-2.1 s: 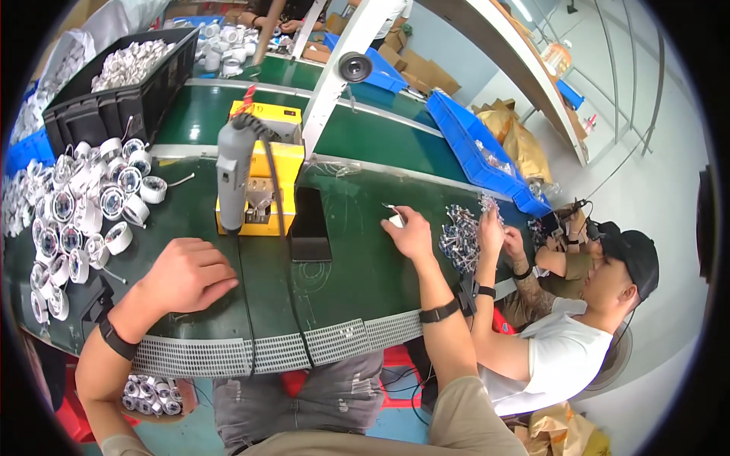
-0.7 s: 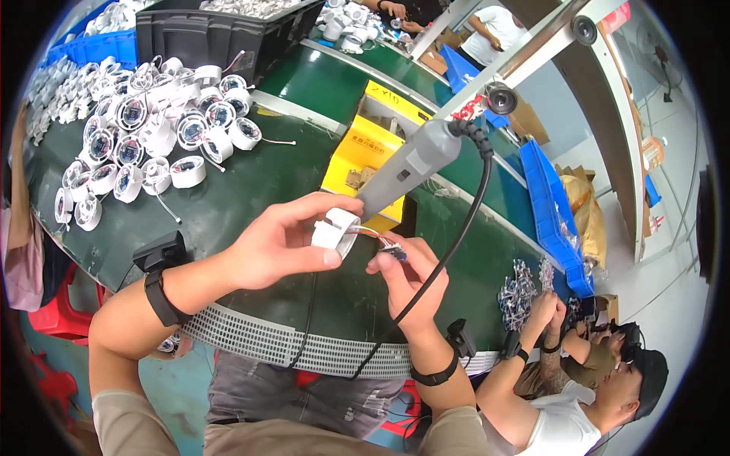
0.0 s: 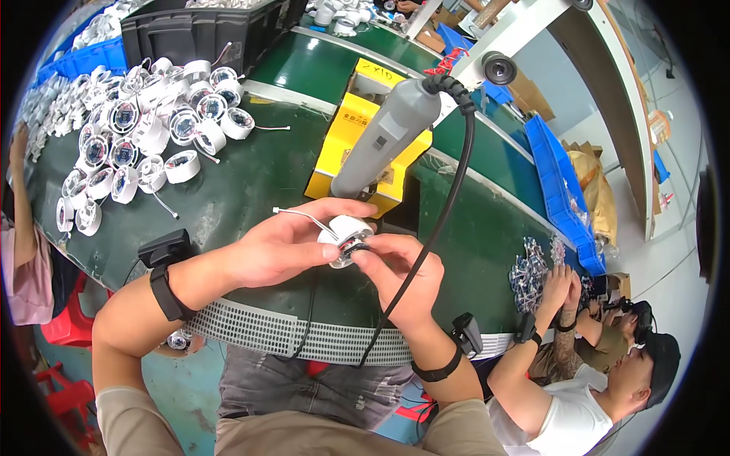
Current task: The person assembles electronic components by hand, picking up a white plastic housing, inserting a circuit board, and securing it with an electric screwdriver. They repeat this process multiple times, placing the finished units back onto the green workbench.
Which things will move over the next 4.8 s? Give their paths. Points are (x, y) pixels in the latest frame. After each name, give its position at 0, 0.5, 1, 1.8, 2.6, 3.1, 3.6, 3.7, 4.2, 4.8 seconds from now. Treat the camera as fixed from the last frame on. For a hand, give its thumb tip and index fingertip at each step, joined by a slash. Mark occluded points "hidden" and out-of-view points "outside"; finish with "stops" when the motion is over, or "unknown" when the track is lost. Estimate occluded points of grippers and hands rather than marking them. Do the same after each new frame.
white round housing with wired circuit board: (346, 239) (355, 244) (316, 235) (311, 226) (310, 227) (311, 227) (309, 229) (308, 229) (260, 174) (206, 106)
white round housing with wired circuit board: hidden hidden hidden hidden (496, 236) (496, 236) (496, 236) (496, 236) (496, 236) (420, 242)
gray electric screwdriver: (384, 137) (384, 137) (384, 137) (485, 135) (467, 136) (409, 159) (384, 162) (382, 168) (364, 123) (364, 123)
left hand: (338, 255)/(368, 210) (350, 255)/(368, 205) (323, 237)/(338, 210) (310, 220)/(323, 211) (312, 221)/(323, 215) (312, 219)/(325, 216) (316, 222)/(325, 218) (314, 221)/(324, 218) (208, 143)/(224, 93) (334, 284)/(366, 235)
right hand: (356, 258)/(365, 239) (350, 252)/(366, 219) (351, 223)/(370, 202) (447, 118)/(465, 99) (417, 134)/(427, 115) (362, 168)/(373, 135) (332, 182)/(347, 150) (325, 189)/(341, 154) (471, 194)/(499, 186) (403, 248)/(438, 226)

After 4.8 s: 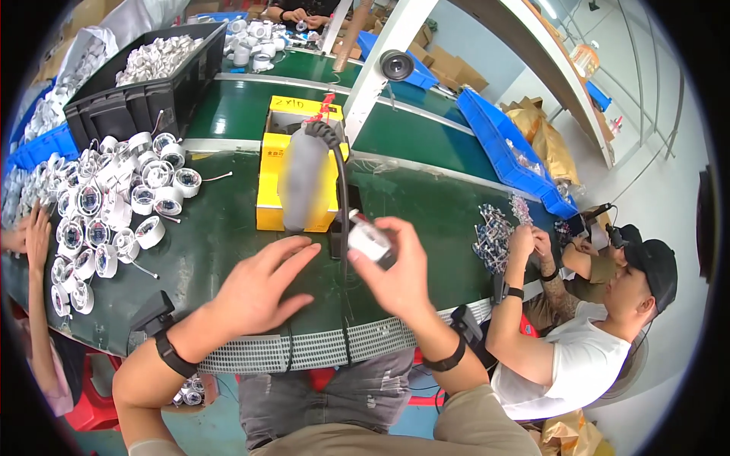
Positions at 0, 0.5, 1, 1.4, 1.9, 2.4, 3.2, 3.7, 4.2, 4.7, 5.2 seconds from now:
white round housing with wired circuit board: (370, 242) (285, 253) (286, 240) (268, 241) (281, 263) (274, 262) (292, 259) (279, 256) stops
gray electric screwdriver: (303, 180) (303, 180) (303, 180) (303, 180) (303, 180) (303, 180) (303, 180) (360, 150) (378, 125) (367, 123) (362, 149)
left hand: (305, 299)/(316, 249) (295, 281)/(284, 225) (279, 250)/(289, 208) (238, 222)/(279, 200) (268, 242)/(304, 227) (264, 235)/(297, 224) (299, 263)/(299, 225) (282, 249)/(289, 242) stops
right hand: (357, 252)/(383, 223) (285, 268)/(300, 230) (317, 256)/(314, 228) (311, 260)/(314, 245) (310, 270)/(312, 255) (289, 271)/(293, 256) (306, 249)/(310, 229) (314, 167)/(339, 128) (340, 129)/(353, 114) (331, 132)/(341, 124) (328, 159)/(336, 140)

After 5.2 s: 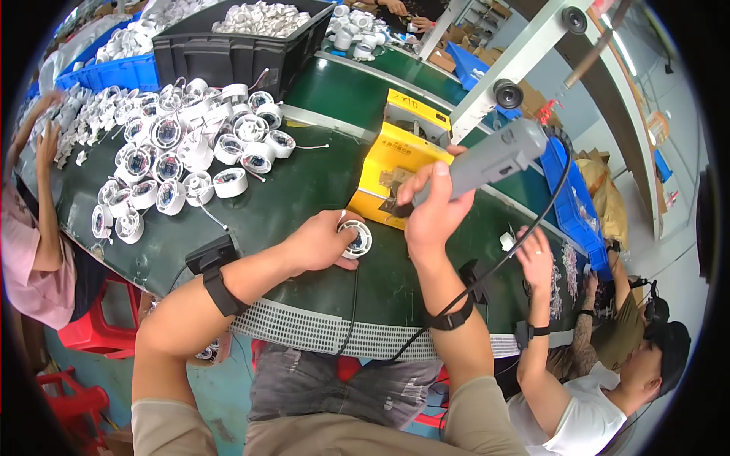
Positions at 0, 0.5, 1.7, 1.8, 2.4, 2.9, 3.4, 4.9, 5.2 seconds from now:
white round housing with wired circuit board: (354, 238) (355, 239) (342, 229) (310, 179) hidden hidden hidden hidden hidden
white round housing with wired circuit board: (508, 241) (508, 241) (508, 241) (508, 241) (502, 228) (382, 254) (356, 284) (366, 245) (363, 236)
gray electric screwdriver: (481, 163) (453, 184) (446, 195) (453, 196) (424, 166) stops
left hand: (357, 231)/(361, 228) (360, 229)/(364, 231) (339, 219)/(345, 211) (304, 184)/(311, 159) (331, 216)/(338, 206) (379, 289)/(390, 227) (354, 286)/(380, 267) (371, 268)/(389, 207) (380, 265)/(389, 204)
right hand: (439, 162)/(446, 147) (407, 192)/(416, 166) (411, 216)/(405, 173) (437, 220)/(429, 171) (491, 228)/(510, 221) (361, 273)/(393, 234) (393, 275)/(397, 263) (401, 255)/(402, 243) (395, 264)/(396, 250)

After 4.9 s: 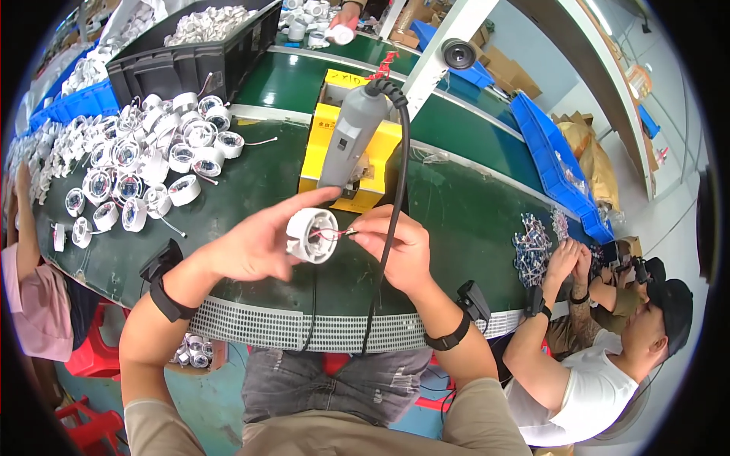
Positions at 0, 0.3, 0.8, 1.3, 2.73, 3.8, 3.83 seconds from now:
white round housing with wired circuit board: (311, 235) (308, 226) (314, 236) (324, 246) (355, 237) (321, 244) (329, 245)
left hand: (307, 260)/(335, 191) (320, 255)/(332, 189) (301, 218)/(340, 199) (328, 232)/(351, 211) (277, 191)/(266, 130) (47, 193)/(38, 182) (49, 184)/(39, 172)
right hand: (357, 241)/(355, 228) (352, 251)/(350, 236) (347, 247)/(348, 234) (343, 252)/(344, 237) (355, 251)/(367, 215) (327, 256)/(331, 225) (329, 257)/(332, 226)

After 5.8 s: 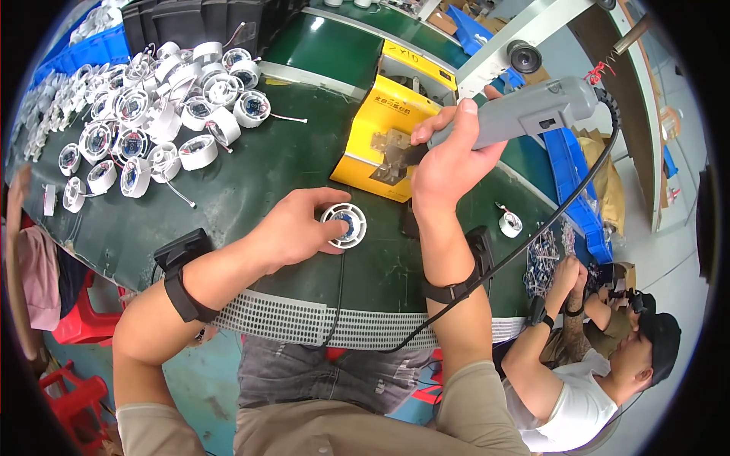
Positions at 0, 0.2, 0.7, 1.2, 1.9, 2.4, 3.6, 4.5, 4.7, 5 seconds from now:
white round housing with wired circuit board: (510, 223) (510, 223) (510, 223) (510, 223) (510, 223) (479, 217) (343, 287) (345, 235) (352, 223) (354, 231)
gray electric screwdriver: (513, 115) (511, 111) (493, 163) (466, 165) (419, 134) stops
left hand: (345, 227)/(349, 202) (342, 222)/(345, 202) (343, 217)/(349, 203) (343, 217)/(350, 205) (246, 136)/(245, 86) (344, 240)/(347, 222) (360, 269)/(379, 274) (351, 199)/(368, 210) (347, 246)/(380, 192) (356, 240)/(379, 201)
right hand: (469, 101)/(483, 88) (461, 101)/(473, 88) (438, 154)/(452, 125) (405, 170)/(420, 134) (447, 209)/(468, 167) (473, 227)/(493, 216) (385, 260)/(393, 249) (391, 260)/(393, 244) (390, 252)/(396, 236) (388, 244)/(390, 228)

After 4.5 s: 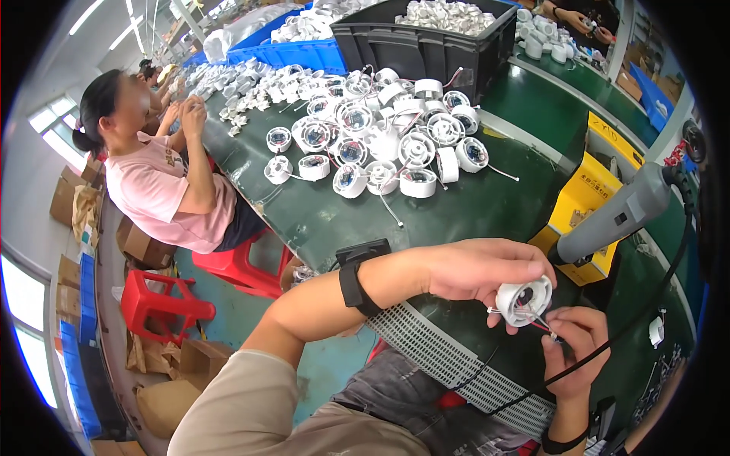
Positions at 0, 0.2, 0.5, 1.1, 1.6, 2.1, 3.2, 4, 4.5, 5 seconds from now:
white round housing with wired circuit board: (524, 300) (533, 292) (531, 300) (537, 300) (527, 293) (538, 307) (515, 289) stops
gray electric screwdriver: (614, 217) (614, 217) (614, 217) (614, 217) (614, 217) (614, 217) (612, 209) (678, 212) (668, 252) (629, 264)
left hand: (542, 269)/(550, 284) (524, 310)/(565, 271) (531, 308)/(562, 278) (541, 257)/(566, 269) (530, 282)/(549, 272) (532, 281)/(553, 282) (516, 287)/(533, 271) (514, 288)/(528, 272) (517, 280)/(527, 269) (516, 280)/(529, 272)
right hand: (548, 337)/(557, 323) (550, 330)/(562, 317) (552, 322)/(559, 308) (556, 305)/(562, 295) (534, 305)/(540, 293) (529, 315)/(547, 303) (556, 247)/(610, 205) (653, 197)/(665, 177) (638, 237)/(651, 208) (590, 259)/(610, 215)

